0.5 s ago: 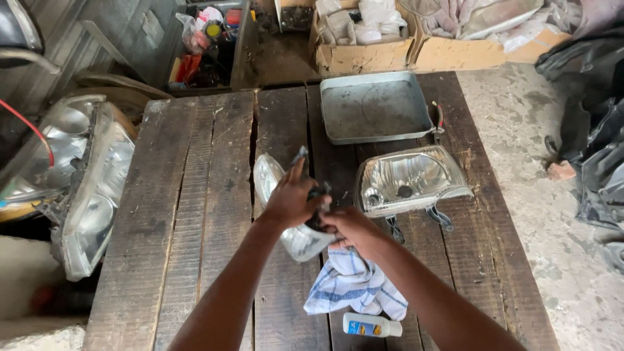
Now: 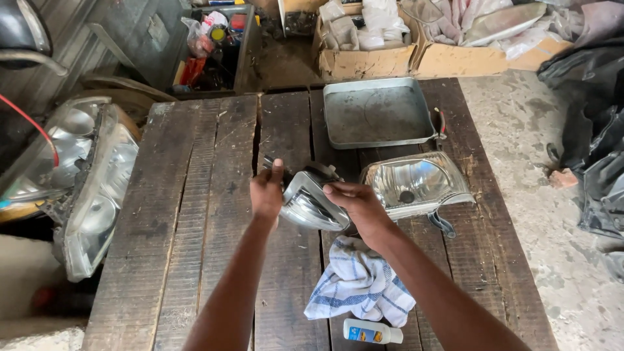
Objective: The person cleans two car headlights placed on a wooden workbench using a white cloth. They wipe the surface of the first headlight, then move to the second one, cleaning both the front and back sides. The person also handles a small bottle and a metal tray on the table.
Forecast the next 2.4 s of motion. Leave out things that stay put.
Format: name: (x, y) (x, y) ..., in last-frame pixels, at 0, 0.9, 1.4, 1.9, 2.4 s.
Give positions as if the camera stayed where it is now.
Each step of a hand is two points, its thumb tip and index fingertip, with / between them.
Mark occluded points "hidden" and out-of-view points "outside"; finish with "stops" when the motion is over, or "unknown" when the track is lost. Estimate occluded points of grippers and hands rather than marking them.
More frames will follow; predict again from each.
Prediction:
clear car headlight with black housing: (310, 200) (308, 196) (298, 204) (293, 204) (288, 204)
left hand: (280, 162)/(285, 183) (318, 145)/(314, 168) (283, 138)/(268, 167) (274, 138)/(261, 165) (259, 139)/(251, 168)
right hand: (323, 189)/(319, 186) (338, 186)/(336, 181) (326, 182)/(325, 177) (320, 193)/(318, 180) (339, 197)/(335, 185)

